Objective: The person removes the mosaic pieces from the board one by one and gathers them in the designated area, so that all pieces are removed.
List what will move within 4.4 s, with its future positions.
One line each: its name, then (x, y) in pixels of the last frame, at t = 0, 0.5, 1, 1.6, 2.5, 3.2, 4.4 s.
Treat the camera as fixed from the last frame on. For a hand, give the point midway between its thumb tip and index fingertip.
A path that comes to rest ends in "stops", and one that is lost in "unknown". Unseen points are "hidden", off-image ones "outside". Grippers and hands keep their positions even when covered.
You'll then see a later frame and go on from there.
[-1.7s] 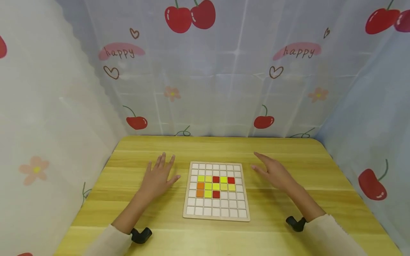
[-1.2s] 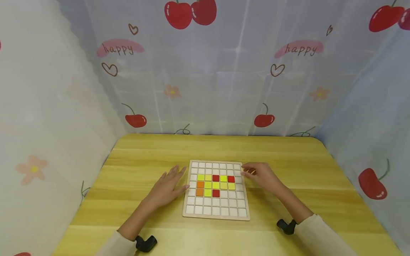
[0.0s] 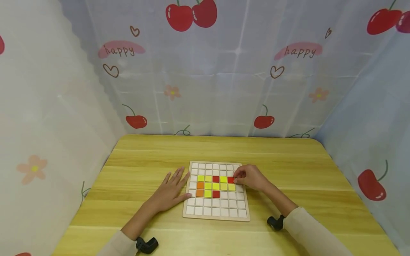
red square mosaic tile: (231, 180) (231, 180) (231, 180) (231, 180) (232, 181) (234, 177) (251, 164)
right hand: (235, 180) (235, 180) (235, 179) (234, 178) (234, 179) (237, 175) (254, 162)

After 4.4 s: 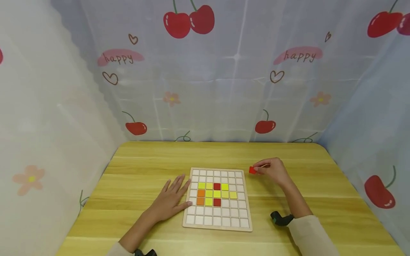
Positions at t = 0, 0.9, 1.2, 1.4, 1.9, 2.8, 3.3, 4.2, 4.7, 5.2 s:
red square mosaic tile: (252, 170) (263, 172) stops
right hand: (256, 168) (266, 168) (266, 169) (266, 169) (266, 169) (265, 170) (265, 168) (253, 168) (246, 177) (240, 185)

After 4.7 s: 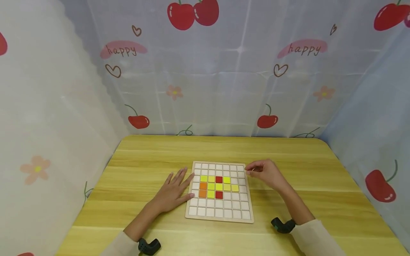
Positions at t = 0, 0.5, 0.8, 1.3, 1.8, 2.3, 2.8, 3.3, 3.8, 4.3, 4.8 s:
pale yellow square mosaic tile: (234, 188) (234, 188) (234, 188) (234, 188) (235, 188) (235, 188) (235, 189) (235, 188) (239, 183) (244, 178) (249, 173)
right hand: (248, 171) (242, 179) (241, 183) (239, 187) (239, 187) (239, 187) (239, 187) (239, 186) (242, 181) (248, 176) (253, 171)

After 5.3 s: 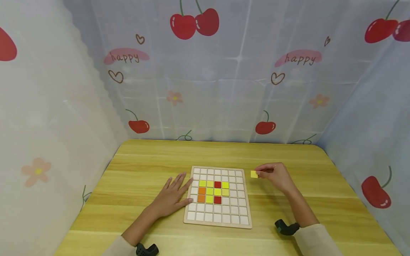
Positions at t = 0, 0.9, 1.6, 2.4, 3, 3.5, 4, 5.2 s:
pale yellow square mosaic tile: (254, 174) (264, 171) (269, 171) stops
right hand: (258, 171) (268, 167) (274, 168) (273, 169) (273, 170) (273, 170) (274, 169) (252, 172)

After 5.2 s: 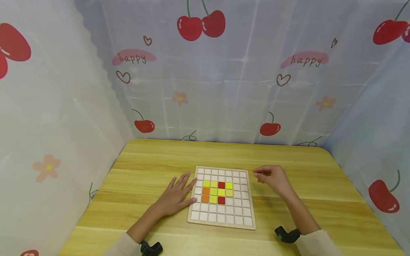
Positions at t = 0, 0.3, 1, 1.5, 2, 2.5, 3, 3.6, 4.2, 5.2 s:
bright yellow square mosaic tile: (229, 186) (229, 186) (229, 186) (229, 186) (229, 186) (229, 186) (229, 186) (229, 185) (229, 186) (240, 176)
right hand: (256, 173) (247, 177) (236, 182) (235, 185) (234, 185) (234, 185) (234, 183) (234, 183) (233, 184) (245, 174)

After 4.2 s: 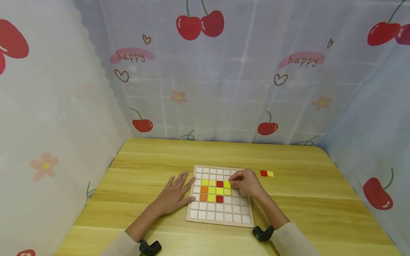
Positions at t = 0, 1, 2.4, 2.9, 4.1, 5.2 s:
bright yellow square mosaic tile: (227, 184) (238, 175) (264, 166) (271, 166) (278, 174) (277, 173)
right hand: (231, 182) (243, 172) (269, 163) (277, 163) (284, 171) (280, 172)

